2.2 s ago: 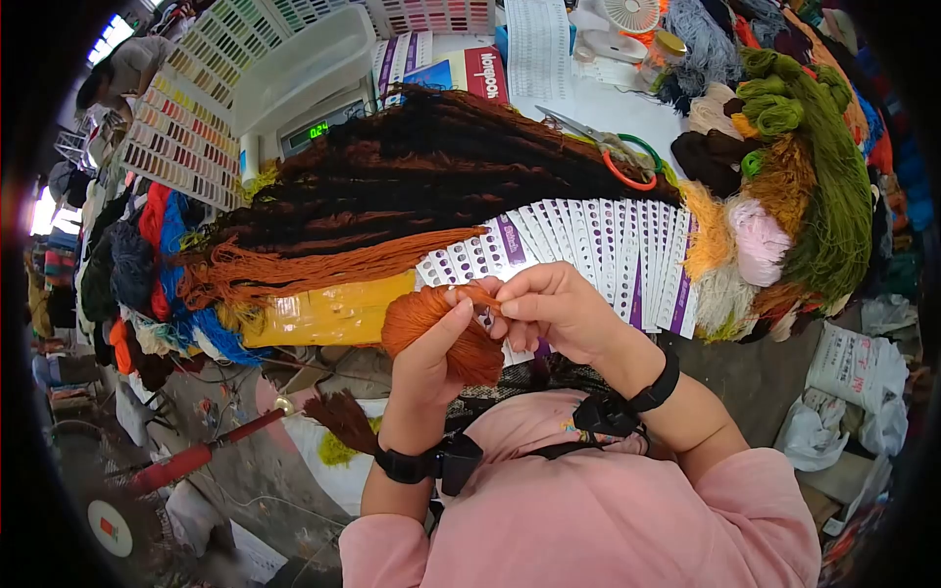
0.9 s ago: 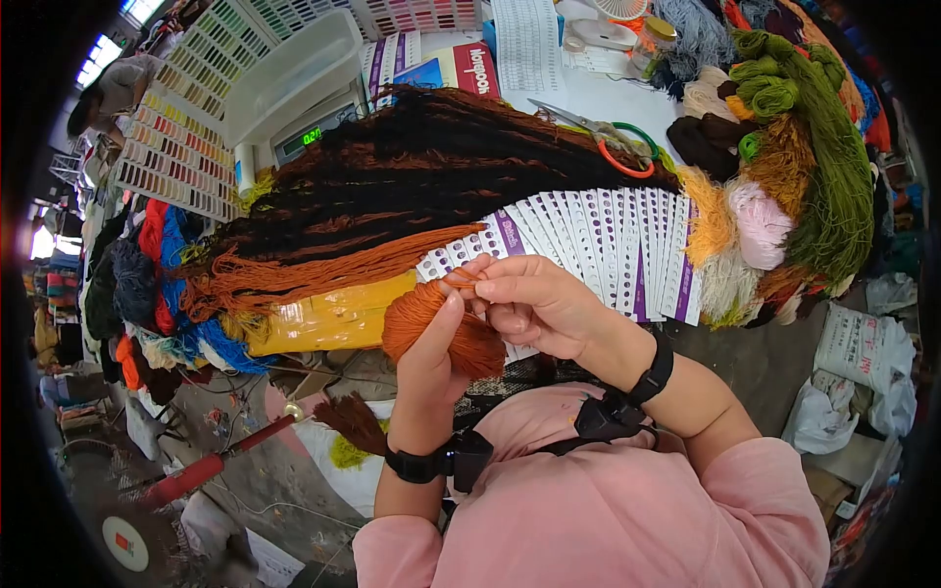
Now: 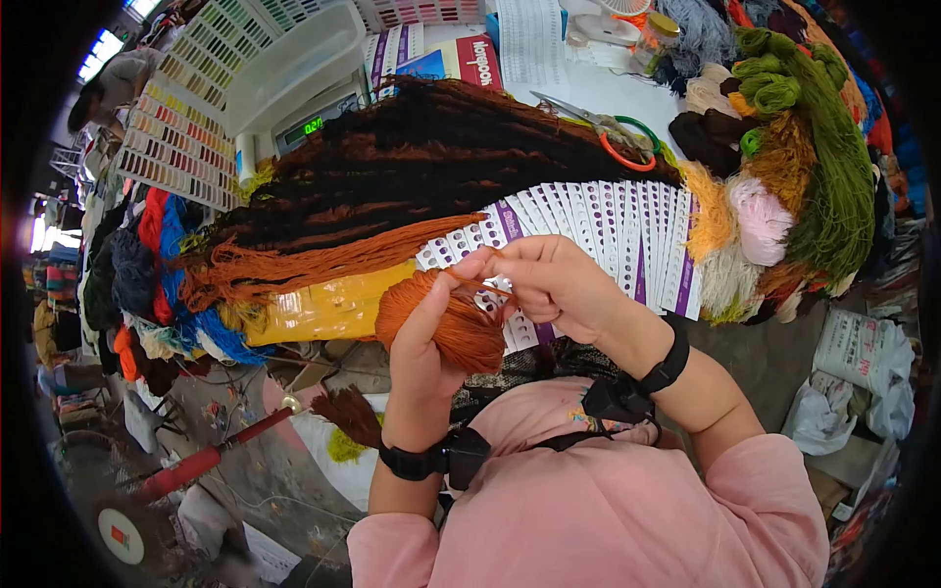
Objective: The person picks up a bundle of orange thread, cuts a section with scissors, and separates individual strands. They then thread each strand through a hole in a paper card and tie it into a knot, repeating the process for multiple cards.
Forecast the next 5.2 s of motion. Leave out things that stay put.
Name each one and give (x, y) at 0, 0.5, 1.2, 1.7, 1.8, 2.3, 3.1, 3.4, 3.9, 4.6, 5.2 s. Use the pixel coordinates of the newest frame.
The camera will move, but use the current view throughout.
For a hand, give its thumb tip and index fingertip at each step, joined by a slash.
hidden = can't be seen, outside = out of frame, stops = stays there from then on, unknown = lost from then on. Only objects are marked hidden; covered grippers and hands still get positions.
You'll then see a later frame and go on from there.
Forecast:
orange thread bundle: (437, 318) (441, 317) (442, 316) (443, 315) (444, 315) (445, 321) (447, 322) (448, 321) (446, 324) (439, 330) (338, 383)
thin lock of orange strands: hidden hidden hidden hidden hidden hidden hidden hidden hidden (503, 299) (602, 212)
left hand: (441, 279)/(479, 256) (466, 283)/(486, 263) (461, 283)/(479, 262) (455, 281)/(478, 264) (456, 280)/(479, 263) (433, 279)/(479, 268) (467, 288)/(489, 274) (465, 287)/(487, 273) (438, 280)/(478, 265) (466, 301)/(486, 302) (256, 409)/(261, 402)
right hand: (506, 273)/(498, 281) (503, 285)/(490, 286) (507, 285)/(498, 286) (518, 269)/(516, 272) (521, 270)/(514, 272) (522, 272)/(517, 276) (507, 286)/(495, 290) (507, 295)/(496, 294) (516, 281)/(504, 284) (529, 315)/(531, 320) (801, 121)/(797, 118)

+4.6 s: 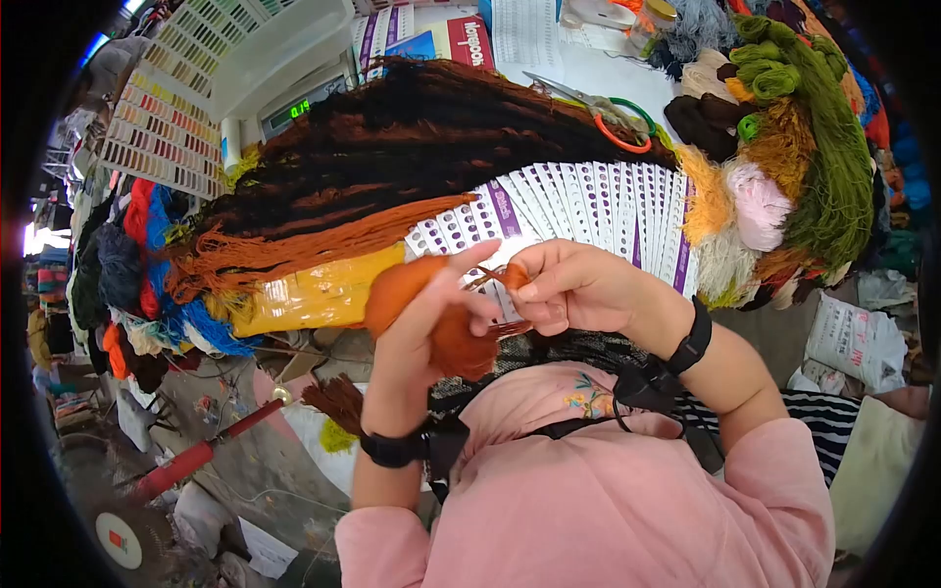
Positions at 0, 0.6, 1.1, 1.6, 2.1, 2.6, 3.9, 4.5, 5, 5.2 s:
orange thread bundle: (429, 313) (327, 373) (422, 245) (454, 229) (443, 217) (467, 221) (439, 277) (443, 291) (447, 295) (449, 296)
thin lock of orange strands: (500, 276) (596, 193) (591, 124) (579, 132) (575, 136) (550, 142) (363, 207) (363, 207) hidden hidden
white and purple punched card: hidden (516, 261) (516, 261) (525, 258) (537, 256) (537, 254) (530, 214) hidden hidden hidden
left hand: (457, 282)/(479, 283) (245, 402)/(250, 394) (439, 188)/(448, 185) (496, 198)/(502, 204) (471, 178)/(474, 179) (496, 193)/(507, 173) (431, 239)/(473, 227) (460, 254)/(493, 232) (462, 256)/(496, 241) (463, 254)/(499, 240)
right hand: (525, 296)/(527, 302) (801, 108)/(797, 105) (546, 153)/(544, 151) (513, 197)/(514, 174) (518, 198)/(516, 175) (512, 186)/(514, 191) (490, 247)/(487, 253) (513, 261)/(507, 265) (519, 256)/(507, 259) (517, 254)/(507, 263)

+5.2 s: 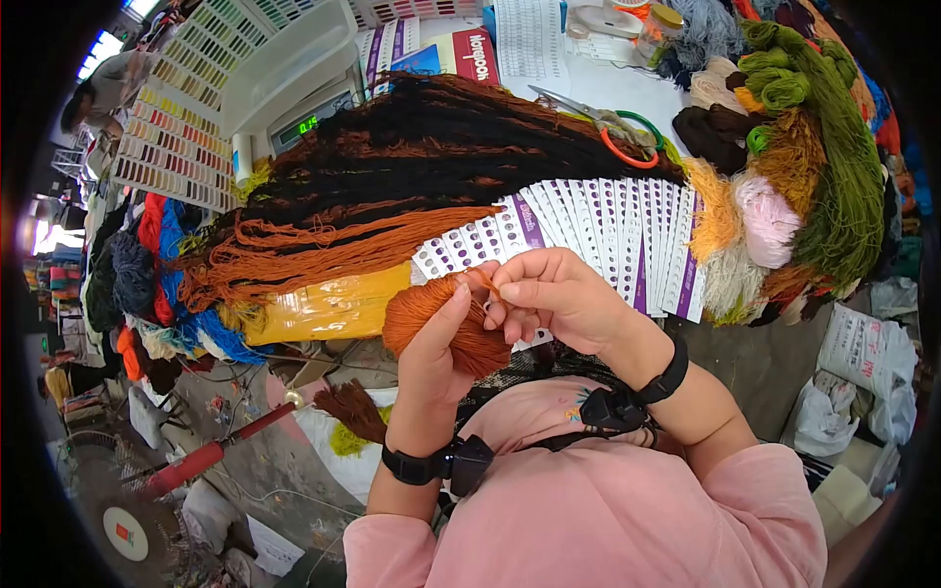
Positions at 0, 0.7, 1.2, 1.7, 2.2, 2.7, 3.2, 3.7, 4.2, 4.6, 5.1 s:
left hand: (457, 286)/(494, 269) (442, 289)/(487, 267) (468, 289)/(491, 271) (466, 295)/(481, 272) (455, 294)/(478, 274) (438, 296)/(472, 273) (447, 289)/(480, 265) (440, 294)/(478, 271) (464, 299)/(482, 274) (471, 300)/(481, 279) (464, 291)/(476, 274)
right hand: (509, 285)/(500, 293) (494, 302)/(490, 309) (508, 291)/(498, 295) (502, 291)/(485, 292) (506, 292)/(490, 290) (511, 281)/(494, 281) (505, 299)/(491, 299) (516, 289)/(510, 285) (493, 300)/(480, 294) (492, 298)/(481, 295) (492, 288)/(479, 291)

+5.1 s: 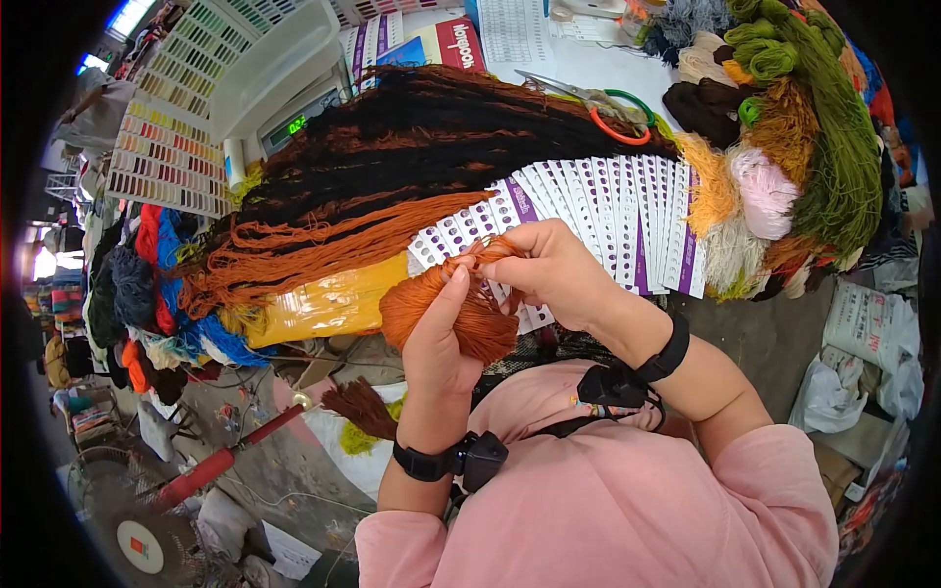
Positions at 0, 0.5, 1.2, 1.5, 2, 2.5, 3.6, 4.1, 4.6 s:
orange thread bundle: (447, 310) (450, 308) (398, 323) (360, 375) (441, 242) (470, 220) (476, 214) (277, 292) (429, 286)
thin lock of orange strands: hidden hidden (508, 280) (608, 199) (604, 135) (585, 150) (579, 163) (388, 213) (363, 213)
white and purple punched card: hidden hidden hidden (544, 249) (544, 249) (558, 244) (563, 238) (564, 237) (545, 221)
left hand: (457, 272)/(468, 254) (462, 269)/(471, 254) (354, 288)/(380, 281) (262, 407)/(267, 395) (466, 191)/(475, 190) (509, 184)/(516, 192) (506, 190)/(502, 189) (209, 228)/(220, 228) (403, 246)/(455, 228)
right hand: (484, 267)/(471, 271) (488, 265)/(476, 268) (576, 235)/(574, 249) (780, 91)/(776, 93) (553, 161)/(552, 159) (528, 191)/(528, 166) (529, 189)/(526, 169) (513, 198)/(518, 171) (491, 243)/(492, 245)

